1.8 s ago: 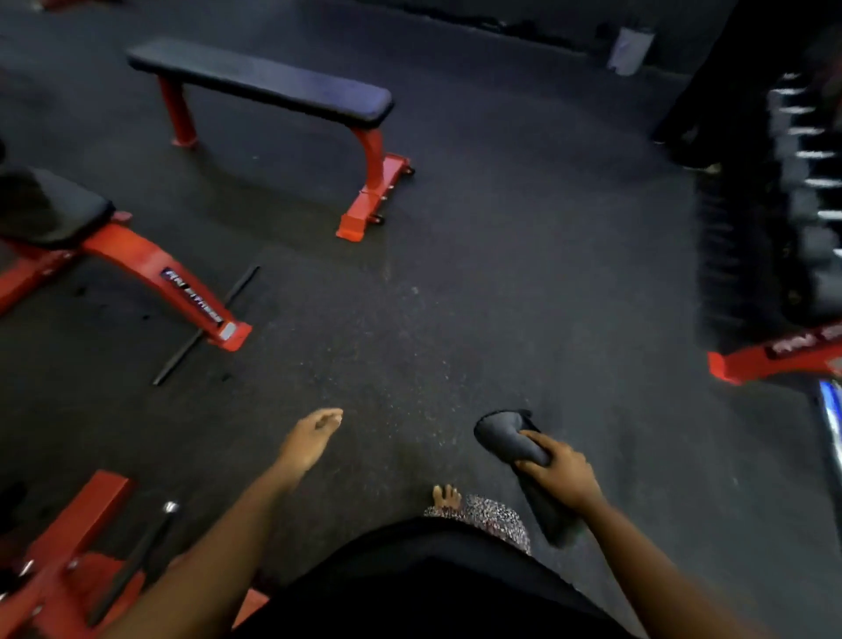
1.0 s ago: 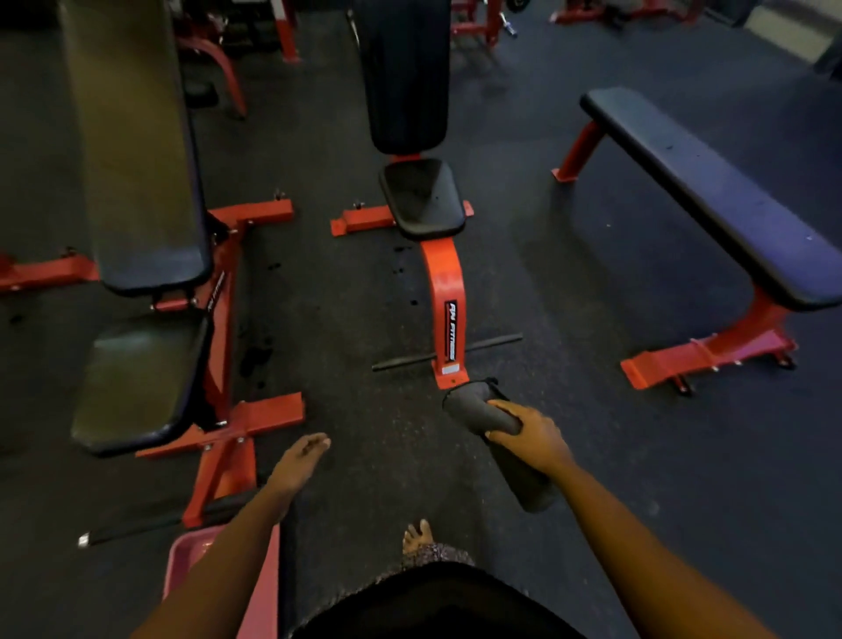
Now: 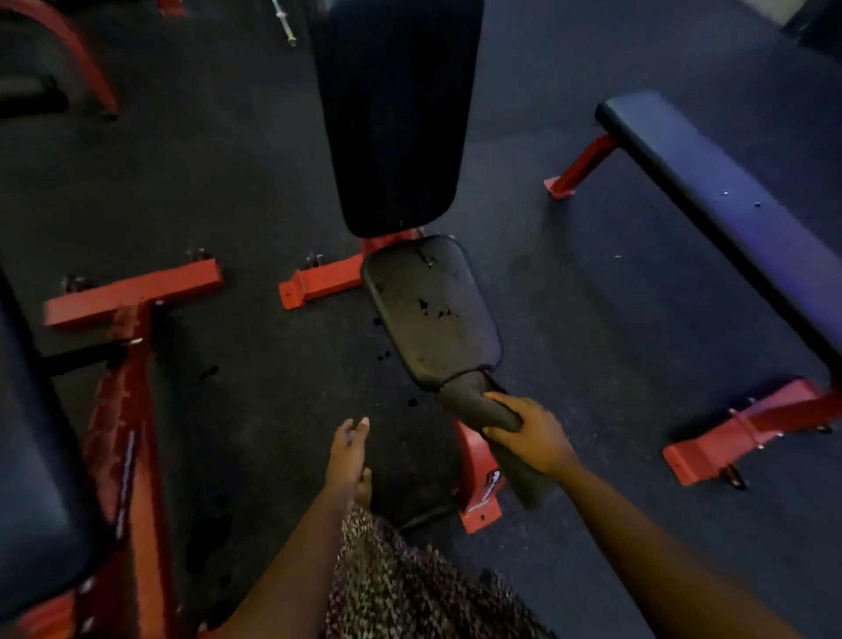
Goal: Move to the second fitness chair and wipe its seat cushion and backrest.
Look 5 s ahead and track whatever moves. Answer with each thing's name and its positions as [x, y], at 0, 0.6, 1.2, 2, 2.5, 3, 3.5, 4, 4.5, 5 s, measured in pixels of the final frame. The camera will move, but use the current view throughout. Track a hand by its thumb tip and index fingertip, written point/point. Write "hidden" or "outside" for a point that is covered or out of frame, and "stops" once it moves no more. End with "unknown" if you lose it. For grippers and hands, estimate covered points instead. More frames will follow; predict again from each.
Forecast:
gray and pink cleaning cloth: [496, 432] [403, 270] [406, 272] [412, 292] [431, 309] [472, 305] [439, 363] [503, 335] [463, 254] [498, 316]
left hand: [364, 420]/[354, 422] [370, 288]/[374, 303] [376, 294]/[369, 300] [373, 293]/[389, 290] [391, 297]/[379, 290] [423, 310]/[415, 293] [422, 302]/[421, 290] [459, 303]/[446, 284] stops
right hand: [486, 433]/[487, 393] [399, 280]/[394, 244] [394, 277]/[390, 254] [396, 299]/[397, 274] [423, 307]/[427, 281] [457, 299]/[467, 278] [423, 372]/[436, 339] [499, 324]/[511, 310] [457, 243]/[468, 229] [488, 309]/[503, 294]

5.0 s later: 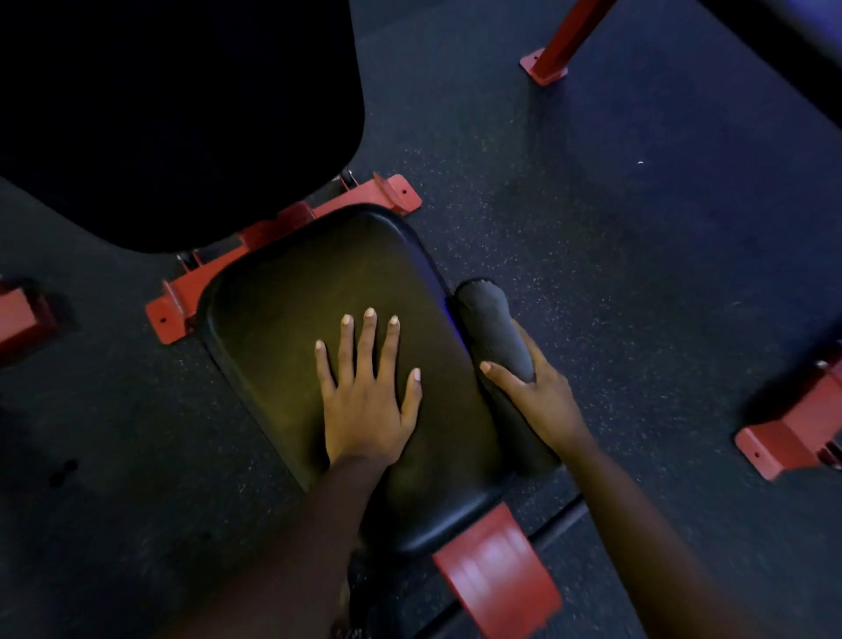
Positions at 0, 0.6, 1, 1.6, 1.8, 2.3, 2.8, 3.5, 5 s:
gray and pink cleaning cloth: [505, 369] [514, 489] [412, 578] outside [316, 578] [298, 487] [218, 302] [357, 253] [20, 75]
left hand: [412, 369]/[386, 322] [417, 371]/[390, 321] [355, 462]/[369, 398] [317, 447]/[332, 402] [216, 418]/[236, 421] [159, 353]/[245, 381] [160, 351]/[203, 359] [209, 324]/[211, 335] outside
right hand: [482, 363]/[508, 315] [500, 467]/[569, 458] [402, 550]/[476, 573] outside/[277, 613] [259, 610]/[263, 548] [279, 498]/[241, 454] [194, 328]/[154, 282] [340, 260]/[317, 205] [49, 65]/outside

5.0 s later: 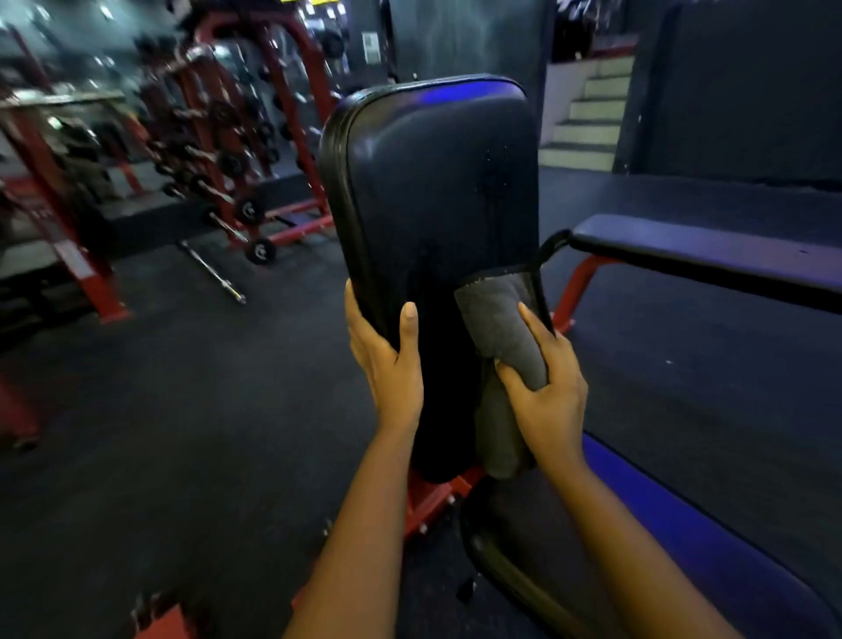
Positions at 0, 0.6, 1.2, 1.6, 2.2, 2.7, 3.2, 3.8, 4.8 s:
gray and pink cleaning cloth: [507, 366] [529, 353] [414, 173] [518, 141] [430, 331] [521, 290] [527, 339] [507, 411] [494, 510]
left hand: [413, 300]/[351, 276] [421, 312]/[354, 285] [365, 215]/[345, 184] [370, 220]/[328, 181] [372, 204]/[366, 186] [472, 326]/[379, 285] [449, 338]/[384, 303] [444, 379]/[384, 349] [454, 444]/[408, 406]
right hand: [505, 362]/[528, 305] [519, 341]/[541, 281] [351, 186]/[362, 95] [507, 119]/[541, 64] [390, 347]/[408, 277] [510, 278]/[537, 237] [517, 319]/[547, 288] [498, 408]/[522, 369] [486, 489]/[511, 448]

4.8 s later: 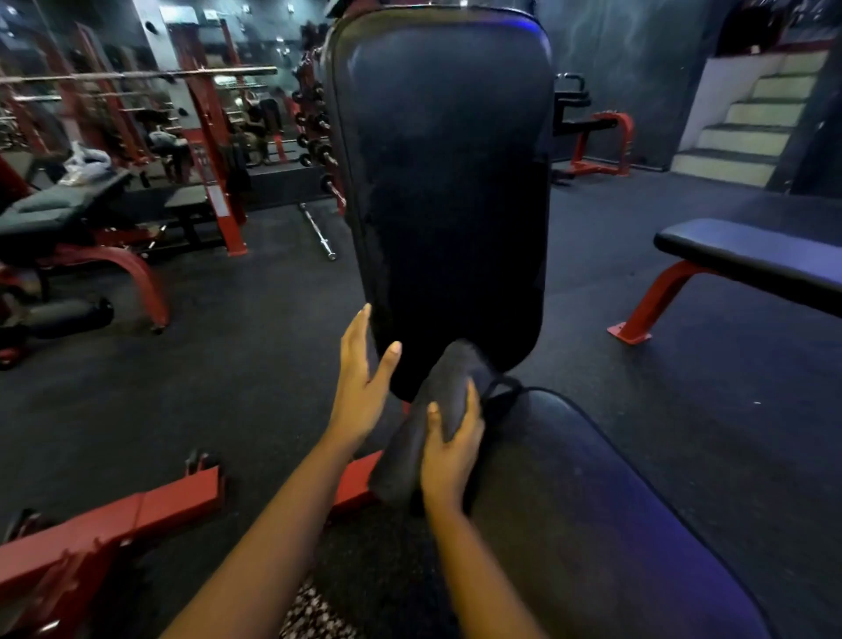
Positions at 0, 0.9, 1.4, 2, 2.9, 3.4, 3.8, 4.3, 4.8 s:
gray and pink cleaning cloth: [434, 422] [416, 6] [549, 50] [553, 276] [516, 376] [460, 402] [387, 450] [411, 201] [368, 117]
left hand: [399, 340]/[370, 301] [436, 172]/[440, 123] [447, 181]/[450, 124] [493, 265]/[511, 217] [431, 339]/[422, 282] [405, 322]/[362, 279] [403, 322]/[362, 279] [333, 212]/[361, 206] [312, 193]/[362, 189]
right hand: [430, 401]/[468, 376] [386, 0]/outside [541, 23]/outside [550, 251]/[573, 234] [526, 350]/[559, 370] [463, 383]/[505, 392] [376, 434]/[421, 410] [403, 185]/[393, 118] [338, 142]/[326, 97]

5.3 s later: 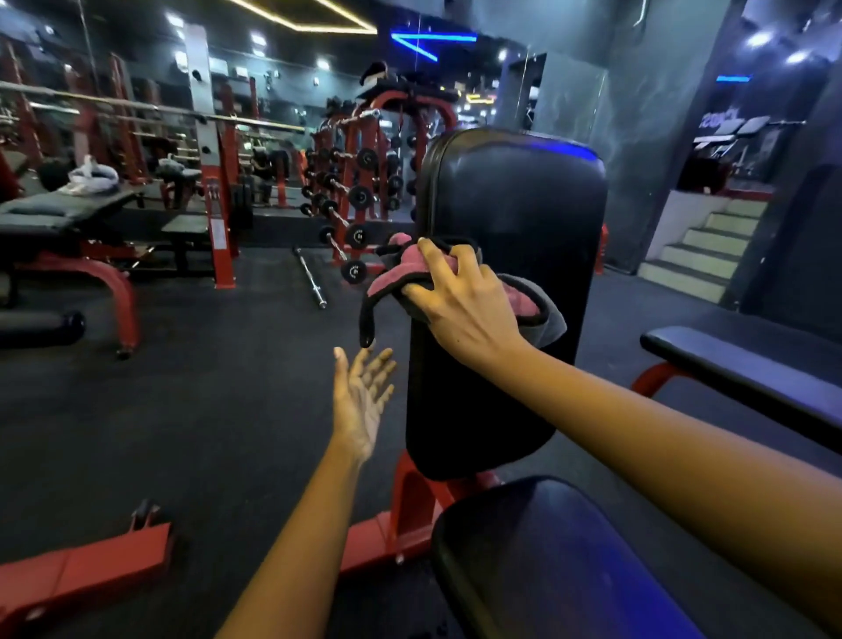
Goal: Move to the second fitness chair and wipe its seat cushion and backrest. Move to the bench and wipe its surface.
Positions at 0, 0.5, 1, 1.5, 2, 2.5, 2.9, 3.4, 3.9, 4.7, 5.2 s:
gray and pink cleaning cloth: [463, 296] [456, 484] [541, 499] [552, 568] [549, 568] outside hidden hidden hidden hidden outside
left hand: [337, 349]/[375, 342] [431, 353]/[423, 343] [449, 349]/[426, 334] [439, 484]/[421, 444] [502, 553]/[487, 514] [479, 578]/[476, 557] outside unknown
right hand: [428, 298]/[422, 295] [422, 493]/[419, 491] [524, 500]/[523, 458] [504, 590]/[503, 530] [512, 594]/[515, 544] outside/[512, 595] unknown

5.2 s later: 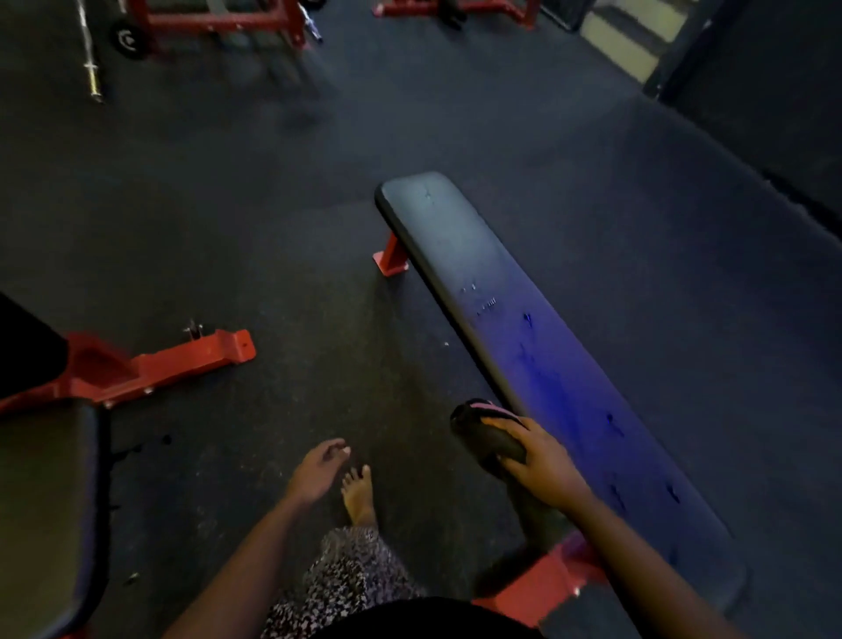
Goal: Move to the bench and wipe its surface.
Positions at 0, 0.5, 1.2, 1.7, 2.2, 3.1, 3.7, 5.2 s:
gray and pink cleaning cloth: [507, 464] [451, 230] [401, 171] [398, 190] [445, 175] [469, 211] [485, 222] [487, 322]
left hand: [343, 439]/[343, 434] [371, 230]/[364, 236] [382, 193]/[375, 207] [387, 196]/[378, 206] [391, 200]/[378, 208] [428, 196]/[420, 191] [441, 221]/[450, 210] [467, 255]/[483, 258]
right hand: [493, 436]/[481, 398] [445, 226]/[431, 199] [390, 176]/[384, 158] [388, 196]/[382, 179] [435, 175]/[442, 160] [462, 212]/[471, 197] [477, 215]/[493, 208] [481, 318]/[503, 320]

